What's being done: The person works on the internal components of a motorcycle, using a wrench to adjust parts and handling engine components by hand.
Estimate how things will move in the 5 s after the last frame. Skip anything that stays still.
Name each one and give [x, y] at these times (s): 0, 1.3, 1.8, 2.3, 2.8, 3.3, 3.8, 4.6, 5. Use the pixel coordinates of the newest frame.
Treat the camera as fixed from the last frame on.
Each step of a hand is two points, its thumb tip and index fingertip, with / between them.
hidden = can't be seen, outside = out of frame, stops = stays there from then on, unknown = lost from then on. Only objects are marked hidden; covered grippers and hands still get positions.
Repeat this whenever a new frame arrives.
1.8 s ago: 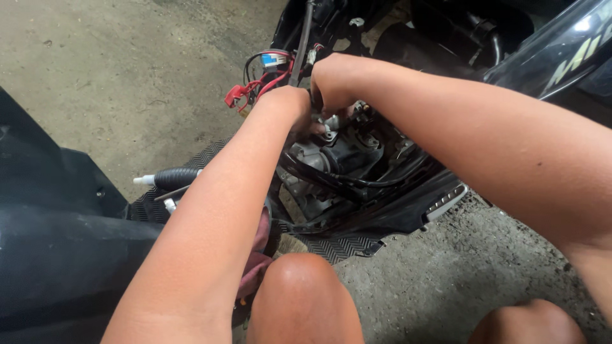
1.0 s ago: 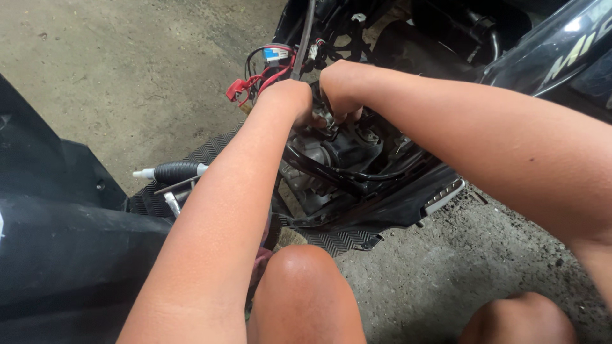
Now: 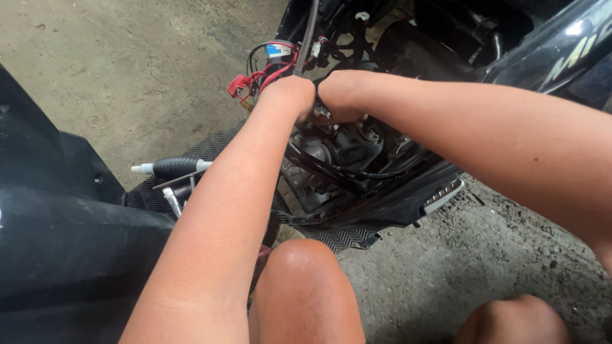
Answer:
left hand: [305, 120]/[302, 109] [305, 121]/[295, 108] [296, 113]/[298, 110] [311, 125]/[307, 112] [308, 129]/[311, 113] [309, 132]/[312, 112] [309, 131]/[313, 112] [309, 128]/[315, 112] [311, 126]/[314, 110]
right hand: [333, 121]/[352, 117] [337, 125]/[352, 122] [335, 124]/[341, 123] [334, 129]/[335, 122] [338, 126]/[347, 127] [331, 126]/[346, 125] [328, 121]/[347, 125] [336, 129]/[337, 126] [336, 125]/[337, 124]

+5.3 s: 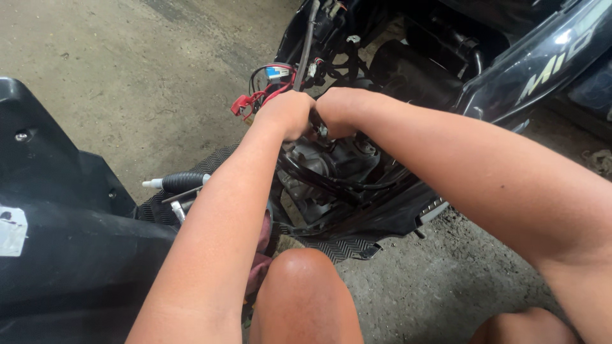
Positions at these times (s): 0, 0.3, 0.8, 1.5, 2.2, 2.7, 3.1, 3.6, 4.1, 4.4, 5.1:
left hand: [310, 136]/[313, 120] [309, 138]/[312, 122] [311, 140]/[305, 128] [316, 147]/[307, 135] [314, 141]/[309, 128] [310, 140]/[315, 126] [311, 146]/[309, 128] [310, 145]/[308, 128] [310, 146]/[310, 129] [309, 147]/[310, 127] [312, 142]/[304, 132]
right hand: [336, 133]/[336, 128] [334, 128]/[341, 131] [335, 139]/[339, 134] [337, 141]/[342, 135] [338, 144]/[346, 139] [334, 147]/[335, 138] [340, 143]/[342, 140] [333, 146]/[340, 140] [331, 146]/[331, 137] [330, 148]/[330, 134] [358, 131]/[350, 115]

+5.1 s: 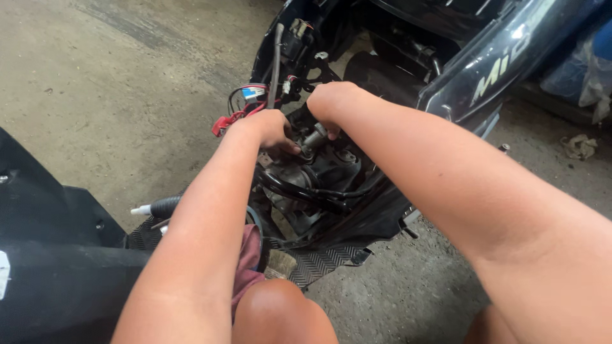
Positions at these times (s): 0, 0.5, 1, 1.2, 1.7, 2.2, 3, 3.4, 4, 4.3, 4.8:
right hand: [338, 140]/[330, 125] [342, 133]/[330, 128] [319, 125]/[315, 118] [317, 128]/[315, 121] [316, 135]/[307, 125] [315, 136]/[309, 128] [311, 134]/[311, 123] [311, 137]/[312, 126] [311, 134]/[311, 122] stops

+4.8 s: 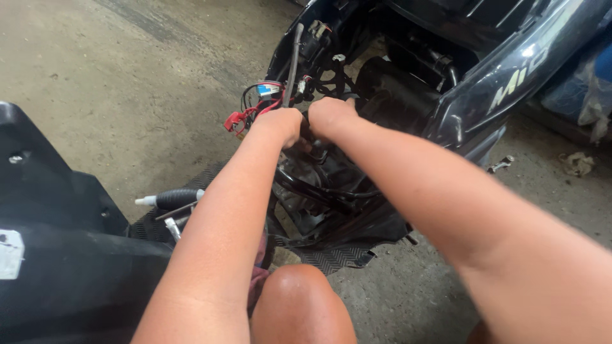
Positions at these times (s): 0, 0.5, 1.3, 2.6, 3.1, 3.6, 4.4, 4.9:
right hand: [321, 131]/[320, 123] [324, 155]/[330, 146] [329, 154]/[329, 153] [331, 152]/[329, 150] [322, 152]/[328, 150] [325, 156]/[330, 152] stops

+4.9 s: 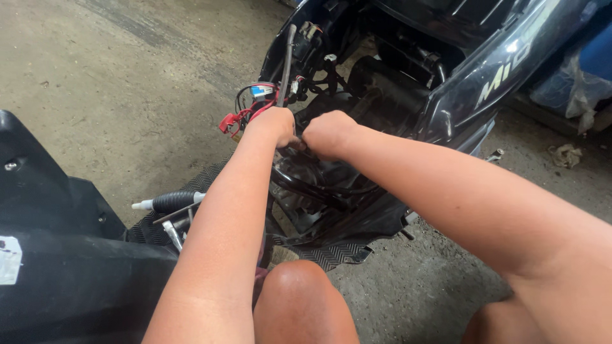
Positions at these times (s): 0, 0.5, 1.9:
small silver metal engine part: [303, 143] [304, 142] [319, 141]
left hand: [301, 152]/[287, 139] [298, 150]/[292, 139] [297, 138]/[290, 132]
right hand: [321, 151]/[322, 150] [318, 147]/[322, 147] [319, 130]/[319, 119]

